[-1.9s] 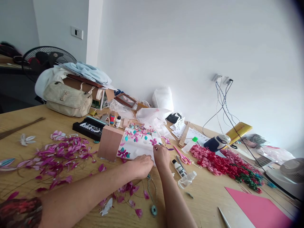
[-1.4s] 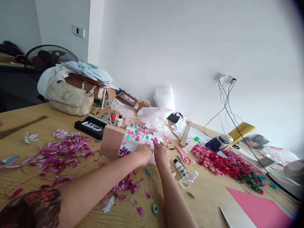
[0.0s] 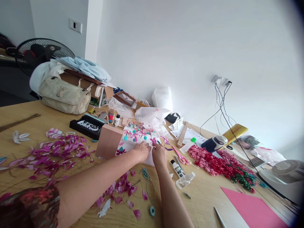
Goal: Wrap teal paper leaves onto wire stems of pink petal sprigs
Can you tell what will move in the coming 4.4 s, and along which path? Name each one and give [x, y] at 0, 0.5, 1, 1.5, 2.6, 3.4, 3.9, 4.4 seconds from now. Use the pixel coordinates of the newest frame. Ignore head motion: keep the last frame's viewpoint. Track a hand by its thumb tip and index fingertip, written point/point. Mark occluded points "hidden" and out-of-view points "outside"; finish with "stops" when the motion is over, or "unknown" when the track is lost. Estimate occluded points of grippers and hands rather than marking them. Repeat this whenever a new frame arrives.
small bobbin of teal thread: [152, 211] [152, 211] [152, 211] [152, 211] [152, 211] [152, 211] [152, 211] [209, 184]
left hand: [143, 157]/[151, 152] [142, 159]/[151, 151] [141, 159]/[152, 151] [142, 160]/[151, 150] [143, 160]/[152, 150] [149, 158]/[151, 152] [158, 172]/[163, 172] [165, 155]/[172, 157]
right hand: [154, 147]/[152, 147] [154, 146]/[152, 148] [154, 146]/[152, 148] [153, 146]/[151, 148] [153, 147]/[150, 148] [159, 156]/[156, 151] [157, 219]/[149, 210] [214, 188]/[205, 181]

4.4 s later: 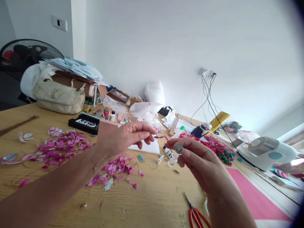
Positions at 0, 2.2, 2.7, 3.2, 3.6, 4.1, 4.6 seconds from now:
small bobbin of teal thread: [179, 149] [222, 133] [218, 130] [174, 140] [145, 140] [140, 137] [137, 140]
right hand: [180, 149]/[176, 147] [225, 136]/[230, 146] [226, 131]/[220, 128] [180, 141]/[172, 137] [148, 142]/[143, 134] [143, 139]/[140, 132] [140, 137]/[138, 143]

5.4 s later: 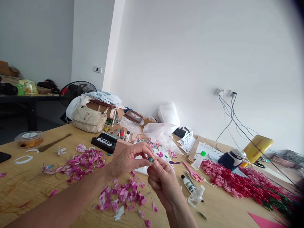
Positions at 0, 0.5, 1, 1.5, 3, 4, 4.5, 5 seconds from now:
left hand: [152, 163]/[153, 159] [151, 165]/[156, 162] [149, 165]/[150, 165] [148, 165]/[148, 167] [148, 166]/[149, 166] [148, 166]/[151, 167] [149, 168]/[148, 169] [147, 165]/[147, 167]
right hand: [155, 160]/[151, 164] [151, 163]/[149, 166] [148, 161]/[147, 166] [147, 163]/[146, 168] stops

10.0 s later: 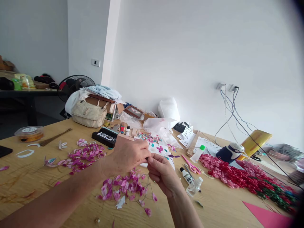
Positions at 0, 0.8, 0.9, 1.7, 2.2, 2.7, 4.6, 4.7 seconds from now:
small bobbin of teal thread: hidden [148, 158] [148, 158] [151, 159] [149, 158] [150, 158] [222, 154] [201, 150]
right hand: [149, 158]/[149, 162] [149, 158]/[148, 163] [148, 160]/[148, 165] [152, 159]/[150, 162] [151, 158]/[149, 162] [150, 158]/[149, 163] [224, 146]/[223, 148] [203, 148]/[199, 148]

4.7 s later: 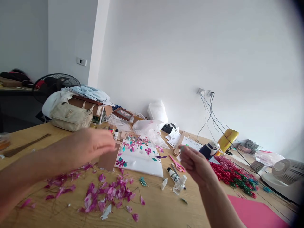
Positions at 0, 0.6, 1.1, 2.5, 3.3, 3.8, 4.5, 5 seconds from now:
small bobbin of teal thread: [183, 149] [142, 158] [141, 158] hidden [141, 160] [141, 159] [136, 159] hidden
left hand: [124, 163]/[134, 156] [143, 161]/[146, 158] [140, 163]/[145, 159] [138, 159]/[136, 162] [141, 162]/[144, 160] [141, 162]/[143, 160] [137, 156]/[135, 159] [136, 157]/[135, 159]
right hand: [184, 148]/[182, 148] [145, 159]/[140, 159] [143, 159]/[140, 160] [135, 160]/[135, 163] [143, 160]/[140, 161] [143, 159]/[140, 161] [136, 156]/[137, 162] [137, 156]/[137, 162]

